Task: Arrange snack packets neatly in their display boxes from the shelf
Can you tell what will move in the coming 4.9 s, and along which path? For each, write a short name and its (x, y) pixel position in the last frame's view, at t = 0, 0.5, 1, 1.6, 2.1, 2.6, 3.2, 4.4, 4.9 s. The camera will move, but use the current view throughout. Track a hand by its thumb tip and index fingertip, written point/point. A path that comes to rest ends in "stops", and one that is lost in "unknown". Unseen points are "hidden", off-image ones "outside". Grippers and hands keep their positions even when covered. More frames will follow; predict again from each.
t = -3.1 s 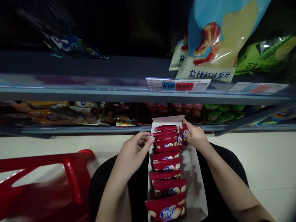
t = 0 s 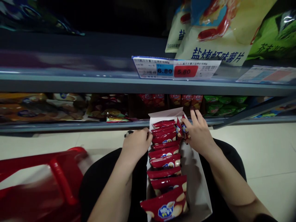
white cardboard display box of red packets: (177, 166) (177, 167) (179, 173) stops
red snack packet: (117, 118) (113, 116) (101, 122) (166, 123) (201, 144) (191, 152) (188, 147) hidden hidden
red snack packet: hidden hidden hidden hidden hidden (80, 104) (159, 123) (190, 150) hidden
left hand: (150, 133)/(150, 137) (108, 115)/(110, 121) (97, 121)/(104, 130) (149, 121)/(152, 124) (109, 90)/(119, 95) (86, 101)/(84, 100) (146, 124)/(142, 116) (113, 107)/(115, 110) (122, 105)/(127, 107)
right hand: (185, 133)/(182, 119) (187, 120)/(192, 105) (192, 117)/(195, 105) (181, 124)/(177, 134) (214, 150)/(214, 157) (197, 150)/(201, 160) (186, 146)/(184, 134) (197, 148)/(197, 151) unknown

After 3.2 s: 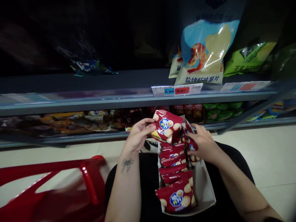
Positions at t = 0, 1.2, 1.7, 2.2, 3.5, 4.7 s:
red snack packet: (166, 126) (192, 150) hidden hidden (194, 155) (197, 155)
left hand: (157, 127)/(153, 122) (132, 118)/(133, 120) (138, 116)/(142, 117) (143, 118)/(146, 119) (186, 157)/(193, 159) (156, 135)/(156, 140)
right hand: (189, 146)/(187, 136) (198, 147)/(199, 150) unknown

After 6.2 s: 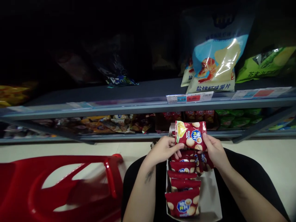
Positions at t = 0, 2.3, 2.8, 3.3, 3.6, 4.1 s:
red snack packet: (191, 136) (219, 200) (204, 198) (202, 191) stops
red snack packet: hidden hidden (134, 135) (171, 157) (200, 151) (199, 144)
right hand: (202, 134)/(197, 142) (217, 194)/(207, 205) (205, 197)/(197, 207) (215, 178)/(200, 165) (208, 150)/(208, 161) (213, 140)/(212, 154)

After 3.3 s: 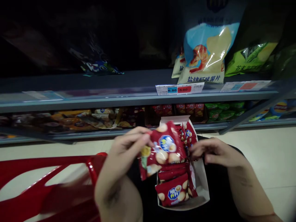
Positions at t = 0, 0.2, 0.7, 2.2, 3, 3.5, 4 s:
red snack packet: (162, 150) (191, 142) (190, 136) (202, 179) (200, 180) (201, 174) (201, 174)
left hand: (149, 137)/(150, 148) (185, 145)/(182, 134) (180, 136)/(173, 139) unknown
right hand: (205, 165)/(191, 155) (198, 141)/(198, 151) (203, 130)/(202, 144) (199, 180)/(202, 191) (201, 183)/(205, 182) (204, 125)/(203, 132) (193, 129)/(194, 135)

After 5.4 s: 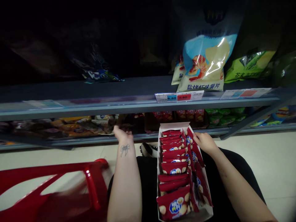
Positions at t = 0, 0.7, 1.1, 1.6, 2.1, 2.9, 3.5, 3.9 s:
white cardboard display box of red packets: (183, 173) (182, 164) stops
red snack packet: hidden (184, 134) (185, 142) (167, 124) (171, 128) (166, 129) (169, 127) (167, 130)
left hand: (121, 120)/(127, 120) (173, 140)/(174, 138) (177, 138)/(177, 134) (160, 123)/(160, 123) (166, 127)/(164, 129) (145, 118)/(146, 117) unknown
right hand: (194, 135)/(194, 141) (193, 141)/(190, 136) (193, 139)/(191, 135) (180, 139)/(176, 132) (178, 132)/(176, 128) (177, 132)/(176, 128) (174, 126)/(175, 129) (175, 128)/(176, 129)

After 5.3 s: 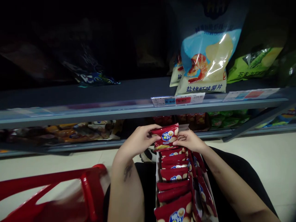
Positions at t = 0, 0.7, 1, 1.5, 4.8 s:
red snack packet: (166, 137) (169, 135) (169, 137) (169, 137) (146, 137)
left hand: (161, 136)/(163, 132) (164, 131)/(161, 134) (163, 136)/(162, 137) (162, 140)/(163, 134) (135, 140)/(134, 139)
right hand: (172, 145)/(174, 143) (185, 158)/(179, 156) (182, 139)/(181, 139) (176, 147)/(179, 140) (172, 139)/(169, 137)

